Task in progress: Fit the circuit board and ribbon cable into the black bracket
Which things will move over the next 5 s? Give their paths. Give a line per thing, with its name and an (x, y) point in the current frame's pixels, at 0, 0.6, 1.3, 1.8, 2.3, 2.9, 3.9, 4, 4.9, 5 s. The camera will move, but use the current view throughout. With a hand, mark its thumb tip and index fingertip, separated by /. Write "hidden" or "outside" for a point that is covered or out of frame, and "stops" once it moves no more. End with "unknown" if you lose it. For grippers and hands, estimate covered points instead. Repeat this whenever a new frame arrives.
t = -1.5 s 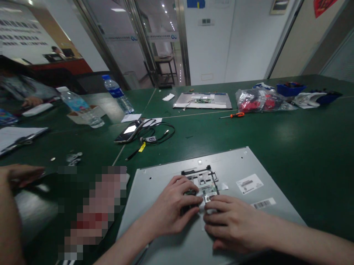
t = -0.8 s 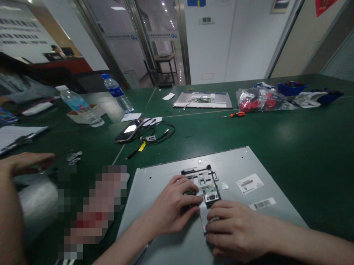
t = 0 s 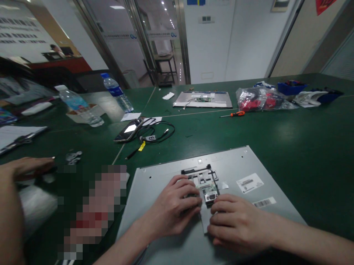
left hand: (200, 207)/(203, 206) (201, 207)/(206, 205) (200, 211)/(206, 209) (200, 209)/(206, 208) (200, 211)/(205, 209) (202, 215)/(205, 216) (201, 217)/(204, 218) (200, 217)/(203, 218) (200, 209)/(207, 208) (199, 209)/(207, 208)
right hand: (212, 242)/(212, 235) (208, 237)/(203, 215) (210, 231)/(204, 219) (219, 191)/(217, 193) (218, 190)/(217, 194) (218, 195)/(217, 198) (211, 231)/(201, 217) (211, 231)/(202, 218) (212, 228)/(207, 221) (212, 230)/(206, 221)

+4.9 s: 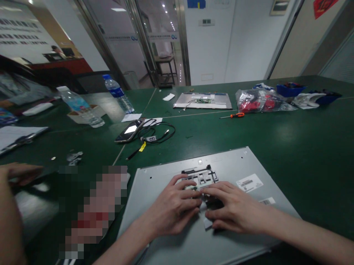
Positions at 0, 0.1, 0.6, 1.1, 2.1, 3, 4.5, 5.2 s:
left hand: (200, 208)/(207, 207) (199, 208)/(207, 207) (199, 209)/(207, 207) (199, 209)/(205, 206) (198, 200)/(202, 200) (200, 204)/(204, 197) (205, 208)/(204, 197) (205, 211)/(203, 193)
right hand: (212, 227)/(207, 220) (212, 229)/(206, 220) (212, 227)/(206, 220) (212, 219)/(204, 211) (212, 220)/(205, 210) (212, 239)/(205, 221) (212, 220)/(198, 212) (212, 219)/(213, 215)

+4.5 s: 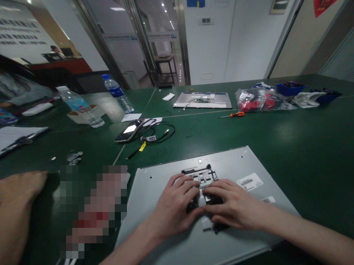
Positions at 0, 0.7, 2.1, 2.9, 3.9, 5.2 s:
right hand: (212, 219)/(199, 211) (212, 218)/(213, 214) (213, 217)/(203, 209) (212, 216)/(202, 201) (211, 219)/(200, 210) (212, 209)/(204, 201)

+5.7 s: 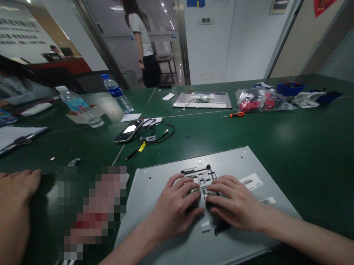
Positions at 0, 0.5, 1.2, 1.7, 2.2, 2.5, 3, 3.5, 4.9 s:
green circuit board: (202, 192) (203, 191) (195, 193) (197, 194) (197, 193) (199, 194) (199, 195) (205, 198) (209, 200)
left hand: (203, 206)/(204, 198) (203, 207)/(204, 199) (205, 216)/(204, 200) (199, 202)/(201, 203) (200, 204)/(201, 207) (202, 212)/(203, 213) (202, 214)/(205, 214) (203, 213)/(205, 213) (202, 212)/(206, 209)
right hand: (212, 209)/(205, 201) (212, 211)/(205, 203) (208, 221)/(203, 216) (210, 224)/(207, 218) (210, 223)/(205, 218) (210, 224)/(202, 215) (210, 224)/(204, 216) (213, 233)/(207, 223) (214, 214)/(209, 211)

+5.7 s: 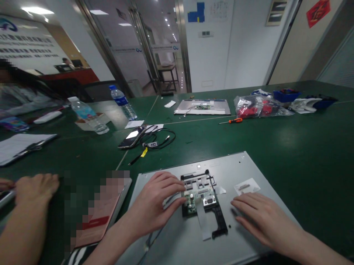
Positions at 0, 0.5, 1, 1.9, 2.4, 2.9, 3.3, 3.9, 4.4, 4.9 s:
large gray metal display panel: (210, 209) (212, 215) (239, 212) hidden hidden hidden (235, 209) (212, 216) (205, 213) (203, 212)
green circuit board: (200, 199) (305, 181) (305, 181) (305, 181) (305, 181) (305, 181) (305, 181) (305, 181) (305, 181) (192, 215)
right hand: (240, 217)/(229, 207) (245, 234)/(234, 208) (244, 208)/(248, 191) unknown

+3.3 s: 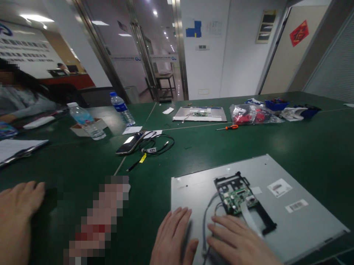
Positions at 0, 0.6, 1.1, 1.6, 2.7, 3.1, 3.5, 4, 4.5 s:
large gray metal display panel: (246, 211) (222, 219) (217, 216) (215, 214) stops
green circuit board: (238, 199) (238, 199) (238, 199) (213, 202) stops
white flat ribbon cable: (251, 219) (251, 219) (251, 219) (251, 219) (214, 226) stops
left hand: (194, 240)/(193, 213) (175, 246)/(168, 212) (201, 232)/(205, 205) (206, 202)/(211, 199) (214, 215)/(211, 213) (214, 220)/(210, 211) (215, 217)/(210, 209) (215, 217)/(213, 206) (216, 213)/(213, 209)
right hand: (215, 262)/(206, 243) (254, 225)/(243, 200) (248, 218)/(238, 194) (232, 209)/(226, 202) (220, 232)/(212, 224) (226, 215)/(223, 214) (228, 201)/(228, 203) (224, 226)/(212, 217) (223, 222)/(214, 217)

